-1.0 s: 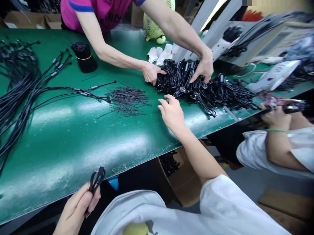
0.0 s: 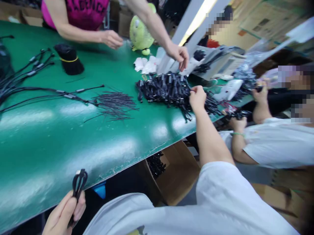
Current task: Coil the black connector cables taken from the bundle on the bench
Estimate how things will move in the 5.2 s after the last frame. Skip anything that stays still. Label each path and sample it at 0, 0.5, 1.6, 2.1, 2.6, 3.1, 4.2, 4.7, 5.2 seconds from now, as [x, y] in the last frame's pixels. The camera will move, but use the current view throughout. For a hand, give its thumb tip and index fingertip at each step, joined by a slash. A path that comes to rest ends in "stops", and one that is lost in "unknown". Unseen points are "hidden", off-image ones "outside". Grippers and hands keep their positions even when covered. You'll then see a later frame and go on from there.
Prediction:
black connector cable: [78, 188] [75, 188] [87, 183] [91, 197] [58, 183] outside [113, 163] [195, 86] hidden
left hand: [80, 193]/[80, 206] [70, 191]/[77, 205] [83, 203]/[92, 184] [87, 211]/[92, 183] [64, 205]/[61, 175] outside/[78, 205] [114, 187]/[112, 167] [110, 152]/[111, 140] [102, 121]/[92, 108]
right hand: [196, 88]/[194, 90] [123, 110]/[119, 112] [83, 226]/[79, 230] outside/[89, 216] [65, 199]/[79, 200] outside [112, 161]/[107, 166] [196, 80]/[195, 81] [113, 83]/[113, 82]

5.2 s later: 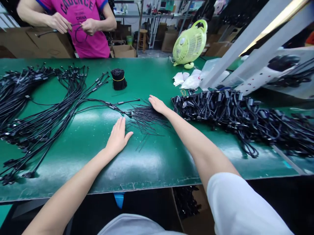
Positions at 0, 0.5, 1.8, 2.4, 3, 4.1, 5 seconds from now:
pile of black twist ties: [147, 116] [147, 126] [139, 137] [144, 138] stops
left hand: [132, 131]/[126, 118] [124, 108]/[126, 103] [137, 143]/[136, 127] [137, 163]/[135, 129] [133, 150]/[134, 130] [148, 143]/[141, 135] [143, 149]/[141, 127]
right hand: [147, 97]/[147, 96] [149, 119]/[142, 116] [141, 158]/[139, 127] [151, 155]/[149, 124] [154, 142]/[151, 129] [139, 150]/[138, 129] [148, 124]/[142, 121]

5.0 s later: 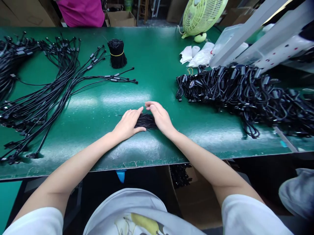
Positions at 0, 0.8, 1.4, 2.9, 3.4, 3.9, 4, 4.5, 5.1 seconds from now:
black connector cable: hidden hidden hidden [18, 97] [34, 127] [84, 178] [74, 172] [62, 151] [43, 157]
pile of black twist ties: [146, 121] [150, 117] [144, 112] [148, 113] stops
left hand: [145, 131]/[144, 108] [149, 107]/[148, 100] [62, 126]/[52, 116] outside/[21, 191] [3, 190]/[24, 183] [42, 204]/[61, 203] [29, 198]/[50, 192] [27, 175]/[38, 164] outside
right hand: [152, 104]/[145, 102] [154, 102]/[145, 107] [142, 116]/[141, 107] unknown

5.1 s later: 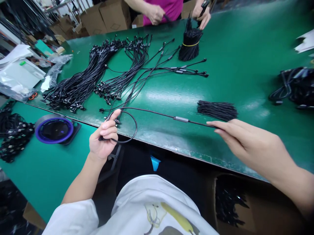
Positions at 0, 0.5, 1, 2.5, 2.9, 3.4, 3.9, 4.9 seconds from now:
black connector cable: [136, 114] [163, 138] [165, 144] [187, 152] [179, 131] [182, 133] [168, 152] [169, 135]
left hand: [106, 120]/[112, 111] [163, 149]/[166, 153] [165, 147]/[165, 150] [183, 148]/[177, 157] [177, 133]/[176, 143] [181, 135]/[184, 133] [172, 148]/[179, 145] [166, 147]/[165, 129]
right hand: [218, 132]/[209, 125] [172, 142]/[172, 139] [172, 131]/[166, 136] [194, 146]/[193, 145] [237, 110]/[233, 111] [208, 125]/[205, 127] [175, 156]/[173, 154] [171, 138]/[169, 142]

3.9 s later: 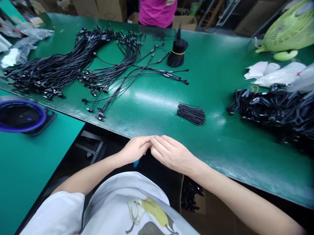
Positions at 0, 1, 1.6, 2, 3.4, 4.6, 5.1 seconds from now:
black connector cable: [149, 146] [151, 131] [142, 143] [150, 136] hidden hidden hidden
black connector cable: hidden hidden hidden hidden [126, 81] [107, 79] [121, 110]
left hand: [152, 142]/[159, 140] [148, 141]/[149, 125] unknown
right hand: [155, 149]/[153, 148] [153, 133]/[151, 137] [150, 144]/[148, 145] [158, 135]/[154, 136] unknown

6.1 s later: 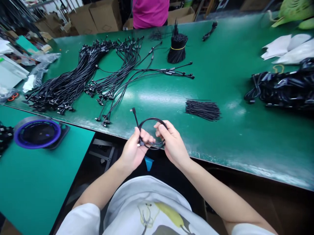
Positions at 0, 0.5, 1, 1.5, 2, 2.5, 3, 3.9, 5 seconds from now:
black connector cable: [151, 133] [152, 129] [153, 134] [166, 142] [163, 145] [157, 160] [169, 149] [171, 128] hidden
left hand: [137, 124]/[143, 136] [137, 125]/[147, 135] [153, 139]/[155, 140] [166, 153]/[167, 157] [161, 148]/[160, 157] [165, 153]/[161, 165] [171, 149]/[167, 158] [171, 130]/[173, 136] [159, 150]/[158, 130]
right hand: [158, 124]/[156, 129] [156, 133]/[159, 128] [160, 125]/[154, 125] [181, 119]/[157, 127] [192, 117]/[166, 133] [166, 154]/[171, 155] [175, 153]/[174, 155] [215, 111]/[212, 116] [167, 143]/[166, 146]

